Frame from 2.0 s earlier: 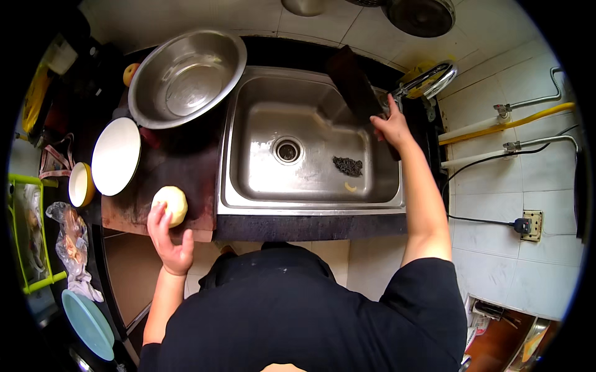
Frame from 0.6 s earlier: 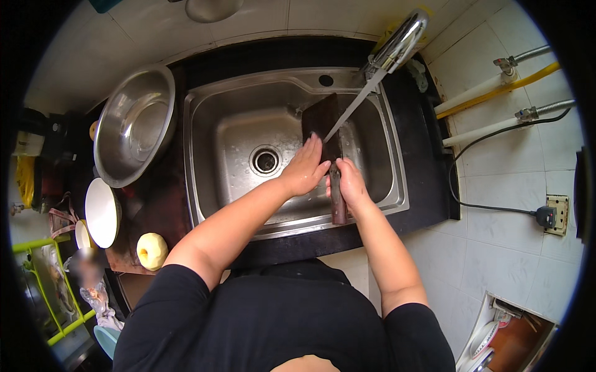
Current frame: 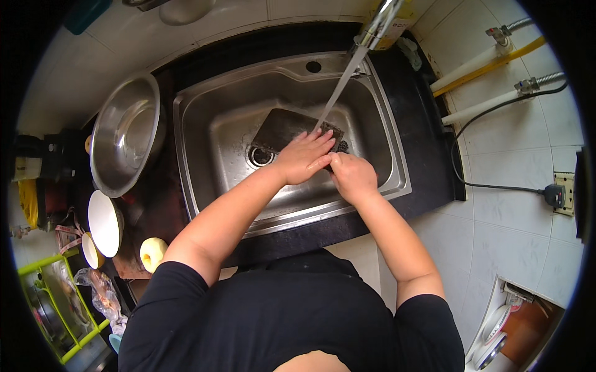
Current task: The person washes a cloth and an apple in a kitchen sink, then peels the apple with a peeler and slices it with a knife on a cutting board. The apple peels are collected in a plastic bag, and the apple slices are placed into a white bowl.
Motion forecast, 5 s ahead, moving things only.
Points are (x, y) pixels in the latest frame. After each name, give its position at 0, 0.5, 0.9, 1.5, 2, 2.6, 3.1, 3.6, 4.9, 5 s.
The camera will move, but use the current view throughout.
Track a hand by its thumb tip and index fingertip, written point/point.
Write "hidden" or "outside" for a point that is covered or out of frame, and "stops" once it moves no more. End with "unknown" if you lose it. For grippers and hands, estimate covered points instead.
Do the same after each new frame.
dark steel cleaver: (291, 130) (319, 107) (312, 87) (314, 95) (371, 114) (267, 158) (154, 244) (152, 243) (165, 228) (164, 233)
peeled apple: (154, 254) (154, 254) (154, 254) (154, 254) (154, 254) (156, 254) (165, 247) (167, 248) (153, 256) (156, 254)
chrome faucet lever: (359, 46) (359, 46) (356, 73) (353, 65) stops
left hand: (328, 160)/(331, 139) (269, 165)/(268, 166) (232, 216)/(231, 206) (180, 261)/(175, 251) (183, 258)/(179, 248) (148, 259)/(136, 249) (170, 256)/(151, 254) (172, 258)/(153, 256) (149, 265)/(139, 257) (148, 263)/(143, 256)
right hand: (334, 169)/(334, 161) (352, 120)/(352, 95) (350, 104)/(351, 91) (345, 132)/(350, 117) (374, 132)/(377, 133) (291, 194)/(298, 194) (183, 266)/(191, 256) (172, 264)/(183, 252) (192, 248)/(206, 246) (194, 254)/(208, 249)

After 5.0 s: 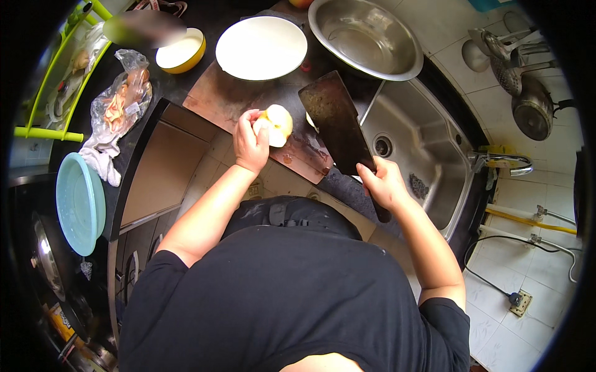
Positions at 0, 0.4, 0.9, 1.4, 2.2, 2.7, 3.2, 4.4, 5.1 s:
dark steel cleaver: (337, 126) (316, 122) (301, 119) (309, 116) (292, 131) (277, 123) (314, 115) (342, 171) (372, 189)
peeled apple: (275, 126) (288, 130) (287, 131) (282, 133) (279, 136) (282, 138) (275, 137) (273, 123) (273, 123)
peeled apple wedge: hidden hidden hidden hidden hidden hidden (285, 132) hidden (387, 145)
left hand: (265, 125)/(258, 113) (277, 120)/(270, 117) (274, 120)/(269, 118) (269, 126)/(264, 121) (266, 128)/(264, 124) (268, 127)/(266, 123) (278, 143)/(264, 124) (312, 122)/(327, 122) (385, 150)/(399, 168)
right hand: (358, 168)/(364, 175) (343, 167)/(350, 170) (329, 158)/(336, 159) (336, 156)/(342, 158) (325, 175)/(335, 173) (303, 152)/(315, 154) (336, 163)/(341, 164) (395, 195)/(397, 179) (413, 223)/(419, 206)

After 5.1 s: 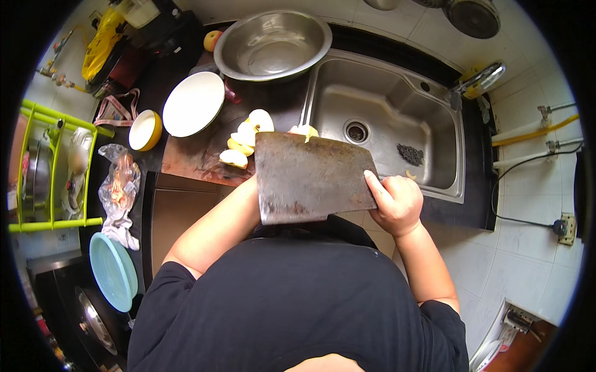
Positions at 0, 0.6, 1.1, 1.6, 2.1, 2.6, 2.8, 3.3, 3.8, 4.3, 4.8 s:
dark steel cleaver: (312, 179) (361, 153) (344, 160) (317, 179) (359, 155) (311, 196) (307, 186) (265, 170) (215, 178) (213, 130) (218, 114)
peeled apple wedge: (304, 132) (317, 157) (318, 141) (319, 125) (318, 135) (313, 125) (304, 123) (240, 133) (181, 161) (186, 166) (194, 157)
left hand: (297, 138)/(325, 147) (320, 123)/(338, 144) (312, 113)/(328, 118) (306, 126)/(331, 129) (306, 114)/(324, 120) (298, 104)/(322, 131) (295, 109)/(317, 133) (267, 148)/(261, 135) (184, 169)/(194, 155) (178, 156)/(192, 157) (189, 141)/(203, 143)
right hand: (378, 194)/(369, 174) (398, 196)/(399, 182) (396, 201)/(397, 179) (386, 200)/(379, 181) (398, 197)/(397, 181) (375, 208)/(375, 187) (371, 203)/(370, 182) (331, 184)/(317, 162) (272, 186)/(252, 168) (238, 176)/(244, 176) (245, 134)/(251, 143)

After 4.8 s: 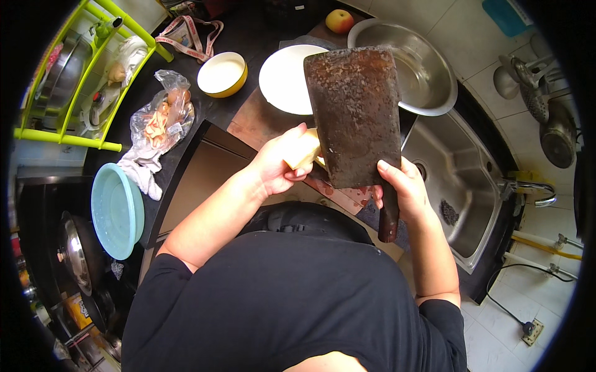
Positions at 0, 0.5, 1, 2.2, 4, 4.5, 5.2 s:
dark steel cleaver: (357, 121) (366, 119) (355, 115) (393, 129) (324, 176) (381, 158) (314, 162)
peeled apple: (320, 162) (320, 162) (320, 162) (320, 162) (331, 136) (318, 140) (323, 119)
peeled apple wedge: (304, 149) (315, 145) (298, 132) (308, 87) (314, 82) stops
left hand: (300, 126)/(317, 137) (318, 126)/(336, 129) (314, 112)/(325, 120) (313, 92)/(316, 77) (332, 141)/(343, 150) (316, 143)/(327, 132) (310, 131)/(332, 133)
right hand: (382, 164)/(376, 171) (389, 163)/(382, 171) (369, 160)/(362, 166) (391, 162)/(386, 164) (366, 229)/(375, 206) (379, 215)/(382, 206) (358, 217)/(363, 195)

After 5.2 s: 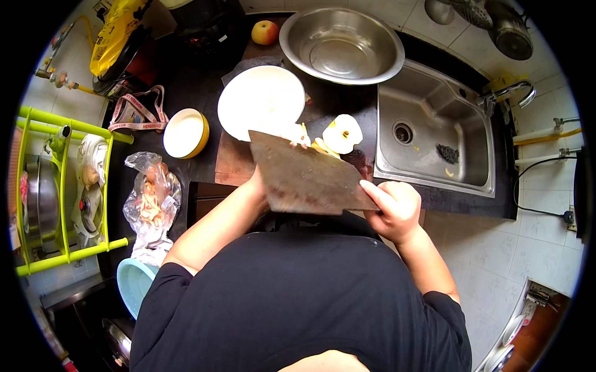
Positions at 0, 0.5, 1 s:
dark steel cleaver: (307, 177) (298, 195) (304, 169)
left hand: (290, 151)/(310, 142) (287, 144)/(316, 151) (302, 133)/(318, 138)

